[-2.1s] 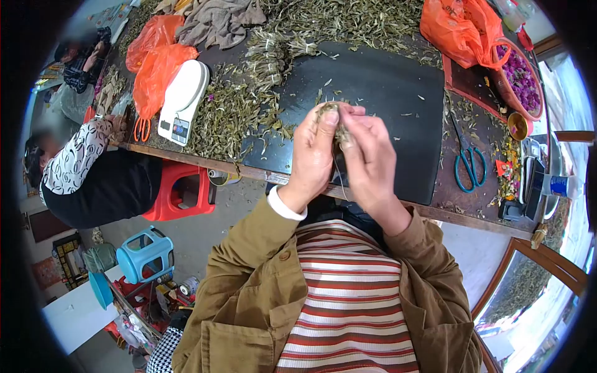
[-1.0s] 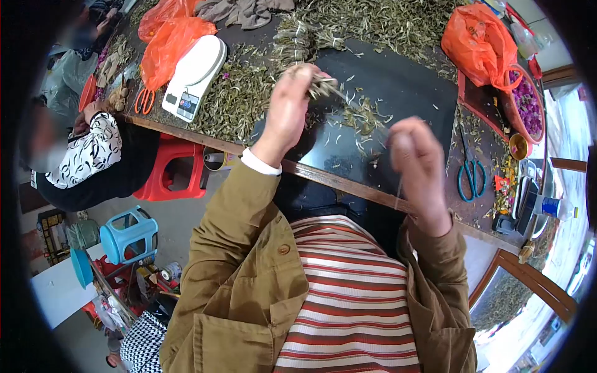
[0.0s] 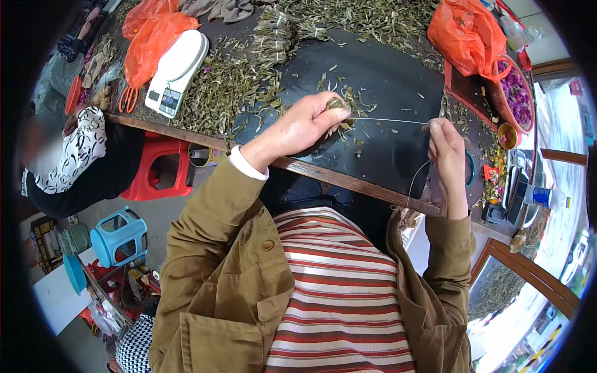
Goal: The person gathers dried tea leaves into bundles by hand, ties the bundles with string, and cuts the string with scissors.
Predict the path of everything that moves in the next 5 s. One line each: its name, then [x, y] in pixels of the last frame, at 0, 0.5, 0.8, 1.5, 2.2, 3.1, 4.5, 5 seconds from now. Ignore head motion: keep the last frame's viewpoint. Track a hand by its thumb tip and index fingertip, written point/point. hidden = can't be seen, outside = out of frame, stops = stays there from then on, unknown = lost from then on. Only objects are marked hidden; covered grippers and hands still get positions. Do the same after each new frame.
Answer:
tied tea leaf bundle: [337, 112] [361, 170] [355, 135] [317, 95] [373, 134] [348, 114] [355, 109] [410, 102]
thin white string: [392, 120] [375, 123] [364, 125] [334, 130] [387, 172] [368, 184] hidden hidden
left hand: [339, 114]/[340, 114] [364, 167]/[373, 162] [366, 149]/[369, 138] [321, 96]/[318, 94] [348, 116]/[348, 112] [336, 103]/[347, 107] [340, 93]/[344, 92] [396, 102]/[402, 114]
right hand: [426, 129]/[423, 125] [361, 176]/[355, 158] [363, 153]/[358, 138] [352, 153]/[345, 147] [364, 118]/[360, 116] [351, 142]/[342, 123] [357, 130]/[358, 104] [397, 115]/[392, 106]

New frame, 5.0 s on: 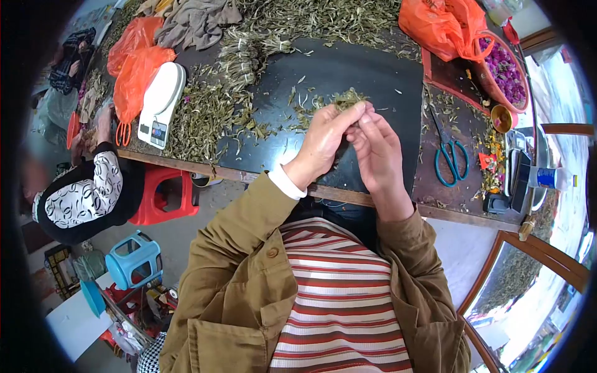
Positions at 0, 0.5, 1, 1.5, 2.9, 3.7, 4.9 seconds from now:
tied tea leaf bundle: [354, 110] [356, 114] [380, 123] [374, 122] [272, 56] stops
left hand: [360, 106]/[371, 117] [352, 94]/[357, 117] [350, 86]/[342, 109] [320, 99]/[314, 116] [244, 126]/[238, 92] unknown
right hand: [364, 119]/[360, 111] [362, 127]/[359, 119] [378, 133]/[386, 127] [376, 139]/[386, 128] [399, 118]/[397, 113] [403, 146]/[403, 142] [369, 114]/[367, 112]

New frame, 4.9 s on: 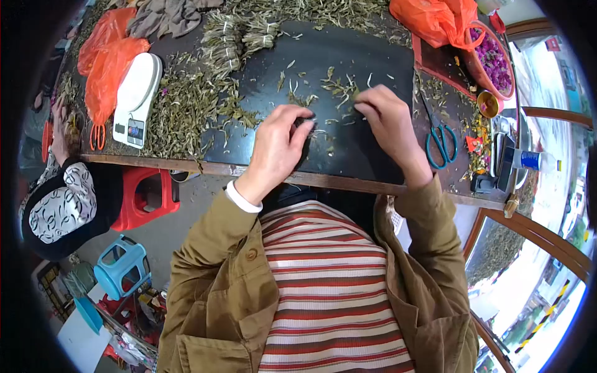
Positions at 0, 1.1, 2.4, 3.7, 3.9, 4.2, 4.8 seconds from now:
small bunch of tea leaves: hidden [333, 122] [330, 149] [312, 138] [323, 139] [326, 142] [335, 134]
left hand: [312, 127]/[315, 121] [334, 127]/[343, 131] [327, 154]/[336, 156] [308, 142]/[313, 150] [326, 145]/[330, 156] [332, 148]/[337, 159] [326, 142]/[332, 154]
right hand: [365, 100]/[363, 98] [373, 106]/[376, 101] [365, 112]/[365, 105] [377, 127]/[379, 123] [370, 130]/[373, 126] [375, 127]/[378, 125] [345, 146]/[344, 139]

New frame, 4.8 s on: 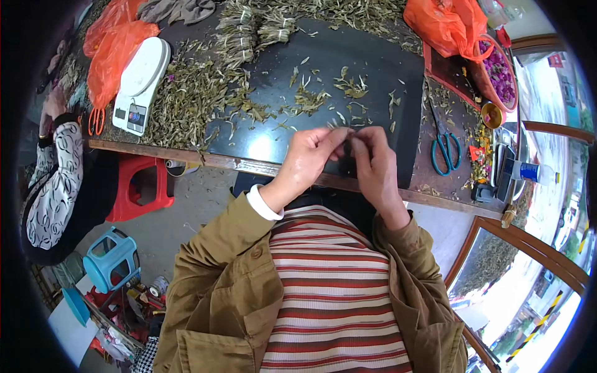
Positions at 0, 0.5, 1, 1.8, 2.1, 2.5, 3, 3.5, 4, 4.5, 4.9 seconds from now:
small bunch of tea leaves: [347, 133] [343, 148] [319, 129] [333, 48] [330, 49] [332, 49] [330, 46] [329, 44] [327, 45] [311, 38] [314, 55]
left hand: [338, 140]/[343, 153] [344, 162]/[346, 171] [323, 141]/[332, 145] [336, 57]/[344, 63] [333, 55]/[341, 61] [335, 57]/[343, 59] [337, 49]/[344, 57] [331, 49]/[342, 54] [331, 51]/[341, 56] [317, 43]/[330, 51] [319, 69]/[321, 69]
right hand: [356, 146]/[355, 139] [376, 99]/[385, 78] [333, 99]/[347, 73] [371, 57]/[367, 51] outside outside outside outside outside [394, 69]/[393, 71] [368, 44]/[373, 45]

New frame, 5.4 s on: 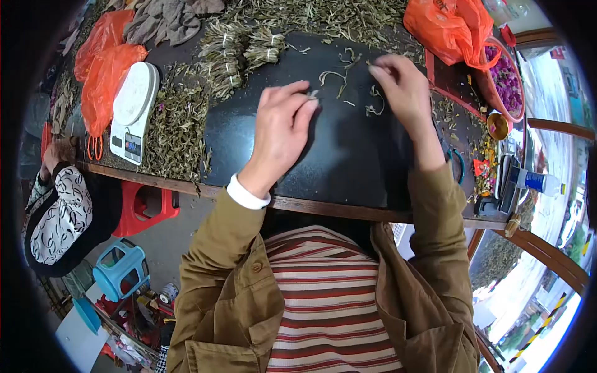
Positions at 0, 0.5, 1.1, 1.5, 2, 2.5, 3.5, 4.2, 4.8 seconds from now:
small bunch of tea leaves: [312, 95] [304, 103] [301, 107] [310, 123] [348, 120] [293, 105] [277, 120] [310, 120] [316, 127]
left hand: [312, 104]/[315, 101] [306, 109]/[320, 116] [305, 111]/[318, 117] [313, 121]/[330, 123] [346, 127]/[360, 132] [294, 112]/[305, 122] [283, 126]/[293, 131] [312, 132]/[315, 137] [303, 134]/[305, 129]
right hand: [374, 72]/[376, 71] [368, 79]/[368, 76] [350, 74]/[354, 71] [321, 143]/[318, 135] [358, 132]/[355, 124] [353, 13]/outside [406, 111]/[403, 110] [350, 76]/[348, 68] [336, 130]/[337, 124]

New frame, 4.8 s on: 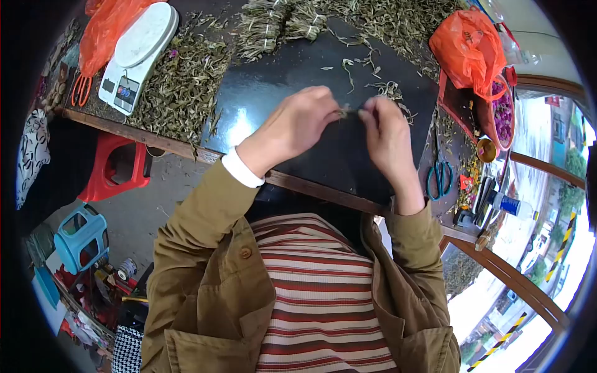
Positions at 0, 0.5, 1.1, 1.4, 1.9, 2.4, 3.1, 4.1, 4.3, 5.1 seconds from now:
small bunch of tea leaves: [343, 112] [298, 109] [311, 117] [321, 106] [305, 108] [301, 109] [295, 121] [338, 101] [323, 103] [325, 112]
left hand: [331, 116]/[333, 111] [303, 117]/[311, 123] [315, 120]/[321, 129] [323, 108]/[331, 118] [306, 102]/[316, 110] [303, 116]/[313, 124] [302, 127]/[311, 131] [337, 106]/[346, 113] [313, 101]/[329, 109] [332, 125]/[342, 136]
right hand: [360, 119]/[362, 114] [352, 69]/[355, 68] [335, 119]/[333, 116] [377, 69]/[379, 66] [375, 33]/[375, 34] [352, 90]/[351, 92] [346, 100]/[348, 97] [397, 100]/[400, 94] [374, 120]/[376, 116] [388, 100]/[390, 99]

